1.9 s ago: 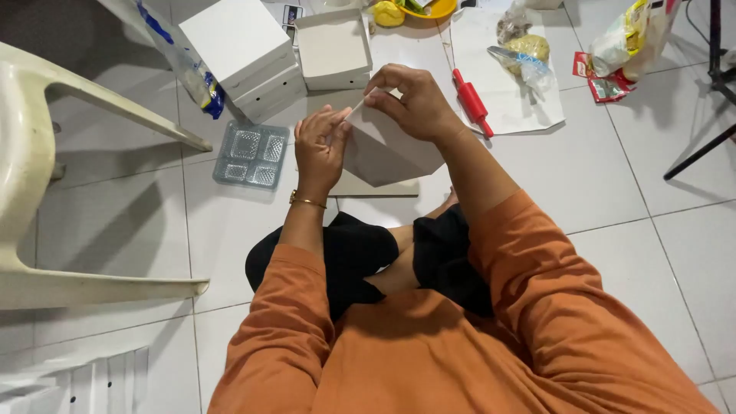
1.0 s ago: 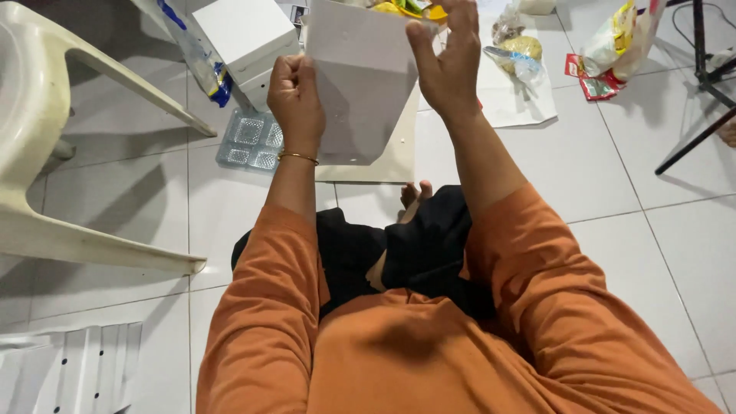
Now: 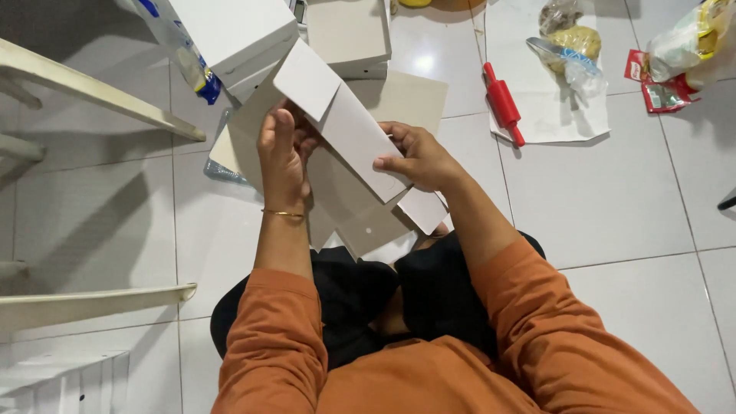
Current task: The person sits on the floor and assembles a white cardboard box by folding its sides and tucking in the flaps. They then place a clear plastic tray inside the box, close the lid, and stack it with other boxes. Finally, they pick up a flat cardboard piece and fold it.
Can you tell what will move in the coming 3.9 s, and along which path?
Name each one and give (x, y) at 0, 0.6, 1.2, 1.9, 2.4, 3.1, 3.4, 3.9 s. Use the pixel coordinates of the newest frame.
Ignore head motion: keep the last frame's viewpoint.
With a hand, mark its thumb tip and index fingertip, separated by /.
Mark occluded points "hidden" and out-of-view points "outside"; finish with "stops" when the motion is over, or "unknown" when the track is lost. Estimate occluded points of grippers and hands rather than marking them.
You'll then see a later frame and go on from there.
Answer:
white cardboard box: (339, 149) (349, 127) (342, 132) (345, 138) (347, 134) (346, 137) (344, 137) (347, 127)
left hand: (279, 108)/(295, 95) (325, 113)/(338, 112) (313, 114)/(310, 98) (341, 132)/(342, 129) (366, 138)/(360, 131) (362, 145)/(367, 127) (344, 148)/(316, 143) (363, 137)/(365, 129)
right hand: (369, 165)/(362, 132) (351, 151)/(357, 116) (366, 142)/(356, 126) (379, 126)/(378, 117) (385, 119)/(387, 120) (374, 136)/(378, 136) (370, 141)/(371, 135) (373, 120)/(380, 120)

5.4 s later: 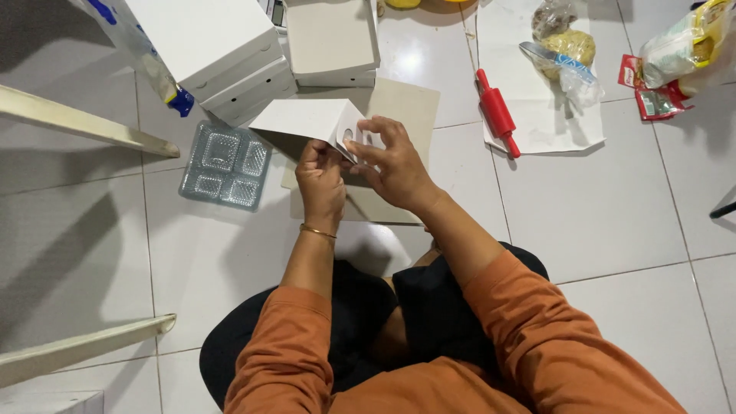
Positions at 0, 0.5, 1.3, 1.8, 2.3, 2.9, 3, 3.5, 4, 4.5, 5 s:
white cardboard box: (328, 140) (326, 135) (305, 143) (305, 136) (302, 146) (324, 139) (324, 138) (323, 138) (331, 147) stops
left hand: (338, 146)/(337, 147) (324, 138)/(326, 125) (320, 137)/(335, 139) (331, 141)/(336, 143) (346, 138)/(342, 129) (374, 181)/(375, 145) (383, 186)/(381, 150) (349, 149)/(349, 151) (365, 161)/(367, 158) (363, 171)/(359, 161) (370, 169)/(368, 158)
right hand: (354, 164)/(346, 146) (343, 179)/(339, 135) (354, 187)/(375, 127) (389, 147)/(381, 156) (364, 163)/(368, 149) (370, 156)/(376, 150) (375, 153)/(379, 151) (374, 151)/(376, 157) (380, 148)/(384, 158) (374, 154)/(376, 164) (379, 150)/(382, 163)

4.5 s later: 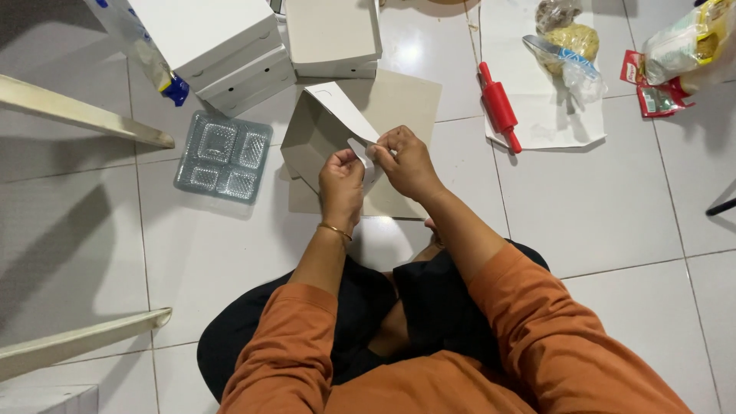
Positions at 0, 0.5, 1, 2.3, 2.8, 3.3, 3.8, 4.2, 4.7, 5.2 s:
white cardboard box: (328, 138) (327, 139) (327, 136) (321, 139) (322, 133) (323, 121) (317, 124) (309, 140) (316, 125) (318, 126)
left hand: (363, 164)/(359, 153) (371, 162)/(368, 151) (361, 158)/(364, 147) (366, 159)/(362, 151) (373, 160)/(366, 143) (362, 160)/(353, 144) (368, 156)/(355, 141) (369, 158)/(359, 146) (363, 153)/(353, 149) (354, 145)/(356, 152)
right hand: (374, 147)/(376, 157) (380, 142)/(382, 156) (380, 140)/(383, 153) (377, 150)/(378, 153) (376, 149)/(375, 154) (366, 150)/(367, 152) (369, 152)/(368, 153) (376, 146)/(375, 147) (369, 149)/(368, 151) (360, 157)/(362, 155)

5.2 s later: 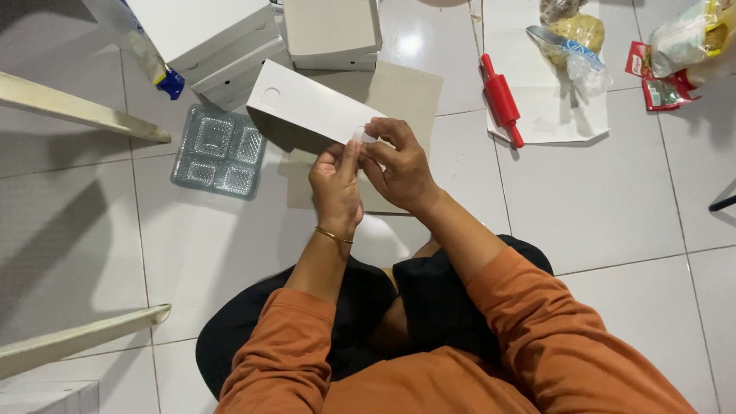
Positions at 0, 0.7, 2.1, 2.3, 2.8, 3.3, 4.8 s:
white cardboard box: (316, 121) (294, 153) (303, 146) (325, 129) (368, 117) (335, 128) (345, 129)
left hand: (353, 140)/(355, 148) (363, 150)/(355, 144) (358, 138)/(343, 135) (343, 137)/(332, 131) (275, 143)/(314, 111) (334, 142)/(345, 131) (357, 142)/(356, 152)
right hand: (359, 153)/(361, 151) (373, 146)/(368, 143) (356, 156)/(361, 149) (364, 153)/(396, 91) (427, 108)/(435, 103) (376, 137)/(385, 121) (373, 143)/(376, 140)

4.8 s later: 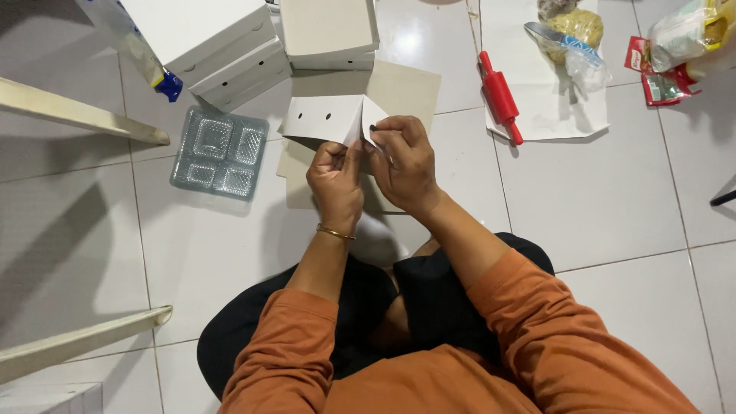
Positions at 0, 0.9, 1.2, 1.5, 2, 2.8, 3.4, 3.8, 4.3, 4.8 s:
white cardboard box: (343, 129) (343, 146) (337, 154) (338, 145) (323, 159) (346, 130) (341, 129) (330, 132) (327, 139) (329, 145)
left hand: (355, 142)/(354, 152) (365, 146)/(367, 148) (365, 147)/(365, 148) (365, 148)/(365, 151) (351, 147)/(354, 146) (347, 143)/(342, 139) (277, 131)/(283, 134) (341, 135)/(350, 131) (331, 131)/(336, 136) (350, 134)/(359, 133)
right hand: (371, 142)/(374, 140) (376, 138)/(380, 141) (372, 142)/(376, 146) (373, 144)/(378, 147) (377, 145)/(376, 142) (357, 156)/(357, 151) (381, 153)/(404, 104) (384, 147)/(381, 123) (401, 148)/(399, 154) (388, 142)/(388, 145)

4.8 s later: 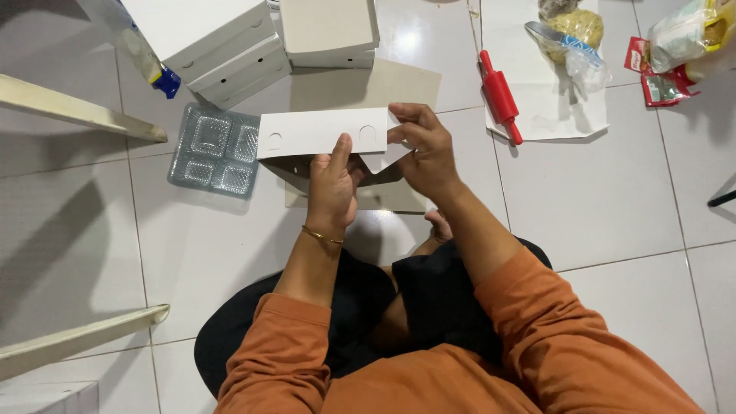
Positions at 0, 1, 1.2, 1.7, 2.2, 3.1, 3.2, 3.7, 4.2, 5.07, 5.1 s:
white cardboard box: (328, 143) (331, 147) (330, 153) (322, 157) (325, 152) stops
left hand: (349, 132)/(358, 131) (366, 153)/(370, 156) (372, 161)/(374, 164) (362, 160)/(364, 167) (371, 165)/(368, 165) (373, 165)/(367, 163) (372, 165)/(367, 161) (370, 167)/(365, 162) (371, 166)/(369, 160) stops
right hand: (387, 140)/(388, 143) (388, 150)/(390, 157) (389, 160)/(392, 166) (378, 170)/(379, 177) (377, 167)/(381, 172) (379, 169)/(382, 169) (378, 168)/(383, 170) (380, 165)/(381, 172) (379, 167)/(381, 171) stops

